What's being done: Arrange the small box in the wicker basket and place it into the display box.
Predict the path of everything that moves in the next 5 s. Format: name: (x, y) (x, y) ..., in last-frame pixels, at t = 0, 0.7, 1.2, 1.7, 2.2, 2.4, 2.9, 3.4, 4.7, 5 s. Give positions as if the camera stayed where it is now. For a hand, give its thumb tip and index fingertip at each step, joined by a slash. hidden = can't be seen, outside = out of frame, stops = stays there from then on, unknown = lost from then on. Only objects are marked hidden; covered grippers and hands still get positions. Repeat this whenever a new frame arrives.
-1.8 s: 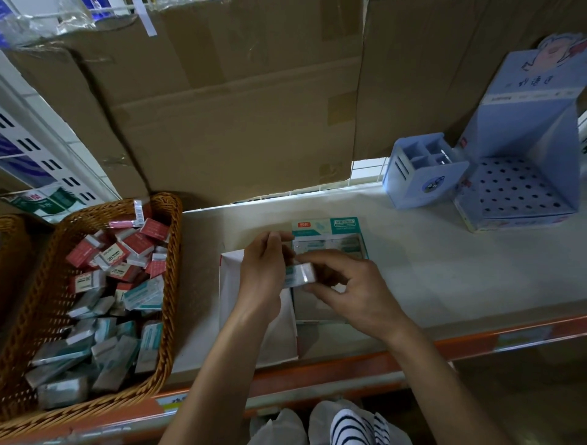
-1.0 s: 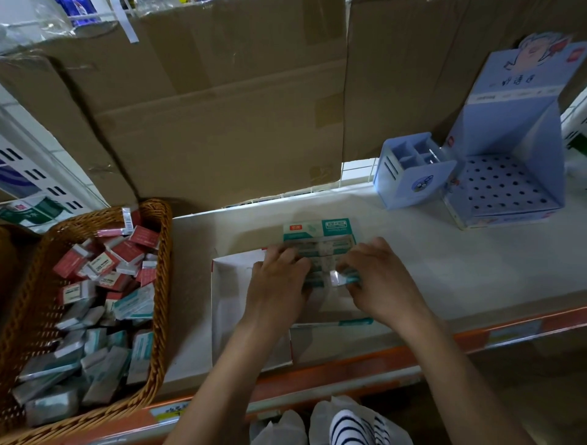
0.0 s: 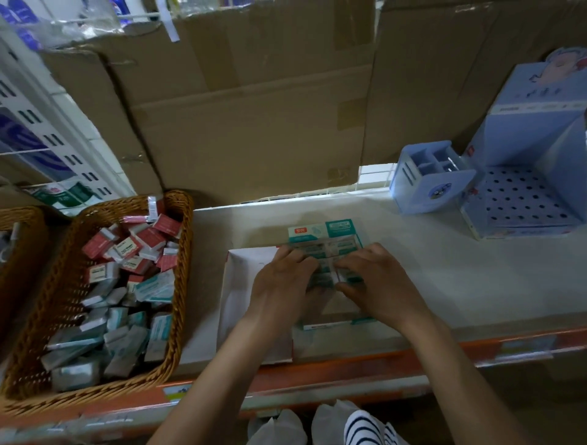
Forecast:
handful of teal and white erasers: hidden hidden hidden (57, 295) (73, 272) (83, 270) (214, 256) (270, 266) (275, 266) (277, 266)
teal and white eraser: hidden hidden hidden (109, 270) (167, 253) (178, 249) (262, 235) (307, 241) (317, 298) (317, 297)
left hand: (324, 279)/(320, 262) (146, 333)/(104, 284) (131, 311)/(108, 291) (65, 281)/(54, 271) (91, 275)/(74, 269) (104, 254)/(105, 241) (224, 247)/(216, 245) (296, 254)/(300, 240) (288, 254)/(287, 249) (291, 269)/(292, 244)
right hand: (339, 288)/(337, 270) (147, 309)/(126, 281) (145, 297)/(129, 277) (137, 284)/(102, 252) (162, 253)/(153, 236) (175, 246)/(164, 232) (260, 242)/(238, 211) (307, 254)/(303, 243) (307, 304)/(300, 283) (314, 301)/(306, 286)

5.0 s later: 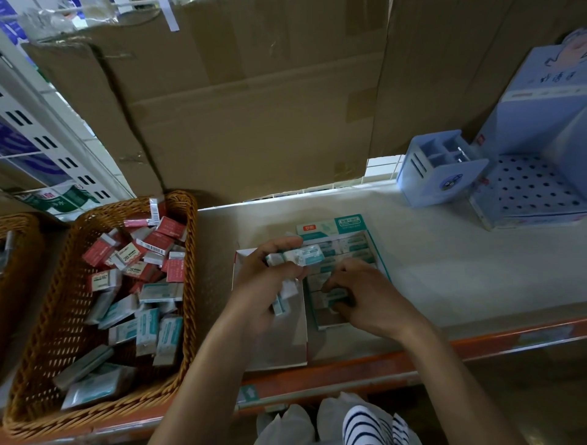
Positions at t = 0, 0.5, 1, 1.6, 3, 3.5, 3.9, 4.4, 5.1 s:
handful of teal and white erasers: (290, 266) (300, 269) (319, 265) (316, 272) (319, 279) (322, 266) (335, 273) (325, 273) (314, 258)
teal and white eraser: hidden (344, 261) (371, 282) hidden (375, 293) (375, 293) hidden hidden hidden
teal and white eraser: hidden hidden hidden (347, 266) (340, 246) (351, 247) (369, 248) (367, 304) hidden
left hand: (305, 269)/(305, 243) (318, 262)/(323, 240) (328, 268)/(332, 249) (332, 262)/(337, 251) (330, 256)/(330, 241) (349, 263)/(336, 252) (366, 280)/(362, 259) (345, 260)/(344, 254) (338, 271)/(326, 247)
right hand: (328, 300)/(319, 285) (352, 274)/(346, 244) (380, 300)/(369, 278) (346, 279)/(338, 249) (356, 254)/(361, 234) (364, 242)/(365, 238) (367, 253)/(360, 231) (372, 300)/(347, 282) (337, 279)/(330, 247)

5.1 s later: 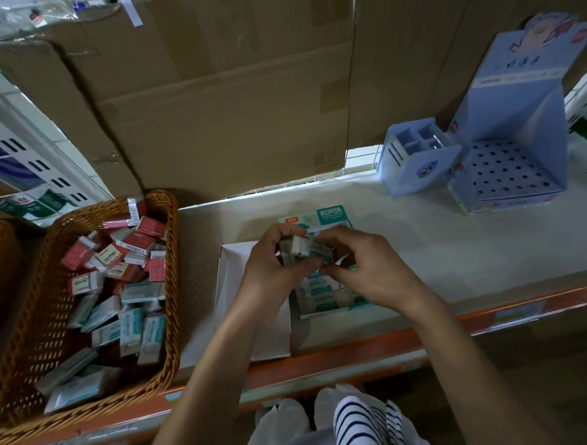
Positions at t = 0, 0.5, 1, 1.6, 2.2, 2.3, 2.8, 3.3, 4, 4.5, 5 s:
handful of teal and white erasers: (293, 249) (266, 248) (283, 242) (311, 234) hidden hidden hidden hidden hidden hidden hidden
teal and white eraser: (318, 250) (307, 238) hidden hidden hidden hidden hidden hidden hidden hidden hidden
teal and white eraser: hidden hidden hidden hidden (341, 214) (346, 221) (329, 232) (325, 235) (318, 241) stops
left hand: (318, 260)/(305, 237) (277, 261)/(275, 222) (271, 219)/(280, 243) (313, 247)/(322, 223) (317, 247)/(322, 229) (304, 243)/(307, 232) (297, 241)/(301, 241) (244, 241)/(252, 229) (152, 335)/(109, 284) (131, 324)/(108, 300) (139, 335)/(98, 288)
right hand: (318, 268)/(310, 238) (321, 237)/(309, 220) (299, 250)/(291, 222) (327, 227)/(325, 215) (337, 225)/(338, 199) (352, 228)/(340, 207) (345, 238)/(329, 229) (269, 246)/(263, 236) (134, 302)/(119, 283) (125, 303)/(113, 287) (134, 306)/(117, 284)

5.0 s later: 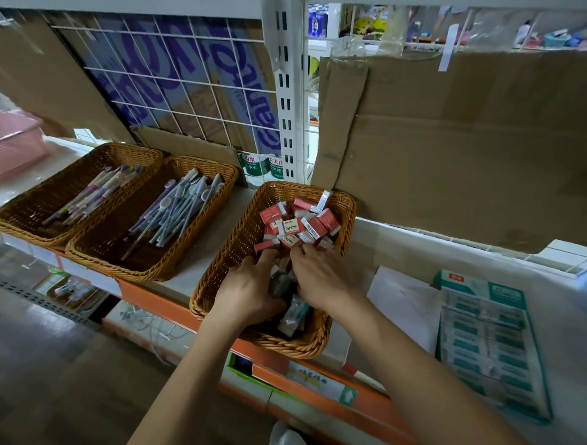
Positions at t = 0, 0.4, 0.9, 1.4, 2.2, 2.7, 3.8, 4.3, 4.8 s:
handful of teal and white erasers: (278, 275) (268, 263) (287, 254) (368, 259) (420, 281) (421, 281) (464, 290) (444, 282) (459, 299)
teal and white eraser: hidden (295, 258) (345, 250) (452, 292) (464, 319) hidden hidden hidden hidden
left hand: (287, 299)/(276, 246) (272, 273)/(259, 264) (291, 247)/(298, 240) (390, 264)/(379, 246) (432, 294)/(435, 274) (458, 301)/(453, 284) (488, 311)/(489, 298) (456, 298)/(467, 290) (483, 315)/(483, 308)
right hand: (295, 275)/(291, 251) (295, 259)/(292, 239) (332, 237)/(329, 229) (438, 276)/(432, 253) (479, 326)/(476, 307) (461, 322)/(472, 282) (496, 324)/(501, 277) (475, 344)/(466, 320) (489, 334)/(501, 288)

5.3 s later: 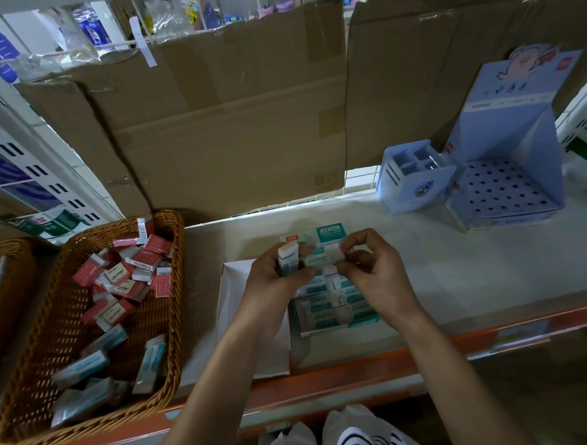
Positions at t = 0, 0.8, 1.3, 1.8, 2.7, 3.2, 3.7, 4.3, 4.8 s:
handful of teal and white erasers: (289, 258) (304, 250) (306, 268) (310, 269) (314, 283) hidden hidden hidden hidden
teal and white eraser: (325, 254) (348, 265) (342, 278) hidden hidden hidden hidden hidden hidden
teal and white eraser: hidden hidden hidden hidden hidden hidden hidden (141, 361) (119, 344)
left hand: (315, 269)/(313, 247) (310, 259)/(322, 249) (313, 277)/(315, 254) (315, 278)/(308, 269) (313, 281)/(318, 271) (312, 282)/(316, 269) (159, 341)/(163, 306) (120, 376)/(107, 323) (127, 355)/(110, 326)
right hand: (334, 263)/(343, 250) (355, 266)/(342, 250) (344, 284)/(331, 271) (313, 271)/(314, 255) (355, 291)/(330, 272) (348, 291)/(330, 276) (190, 315)/(183, 311) (140, 356)/(126, 344) (111, 348)/(112, 328)

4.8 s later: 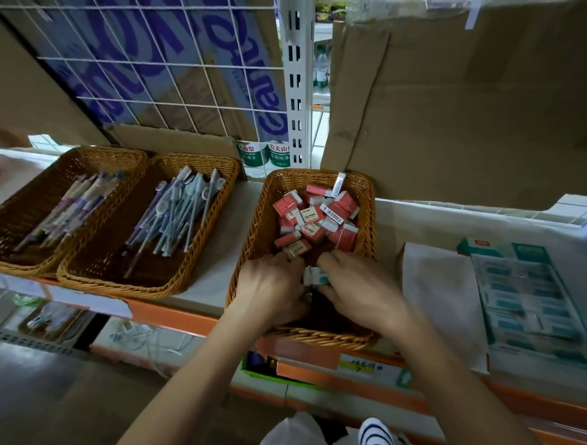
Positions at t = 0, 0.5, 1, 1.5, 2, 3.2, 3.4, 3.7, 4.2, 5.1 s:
handful of teal and white erasers: (305, 292) (291, 243) (351, 259) (455, 259) (497, 274) (481, 284) (479, 286) (483, 287) (487, 288) (478, 282)
teal and white eraser: (316, 276) (338, 247) (397, 248) (511, 233) (553, 257) (512, 319) (513, 319) hidden hidden hidden
teal and white eraser: hidden hidden hidden hidden hidden hidden hidden (512, 284) (537, 285) (527, 332)
left hand: (315, 288)/(301, 258) (311, 244)/(296, 232) (367, 223)/(367, 224) (468, 224)/(478, 237) (532, 247)/(525, 249) (496, 256)/(515, 257) (496, 259)/(494, 256) (508, 267)/(510, 261) (513, 261)/(518, 262) (506, 262)/(500, 264)
right hand: (311, 277)/(313, 260) (331, 248)/(325, 234) (396, 239)/(389, 230) (517, 228)/(507, 219) (544, 264)/(560, 248) (521, 323)/(509, 304) (516, 323)/(504, 306) (519, 314)/(508, 291) (531, 299)/(548, 269) (523, 337)/(508, 310)

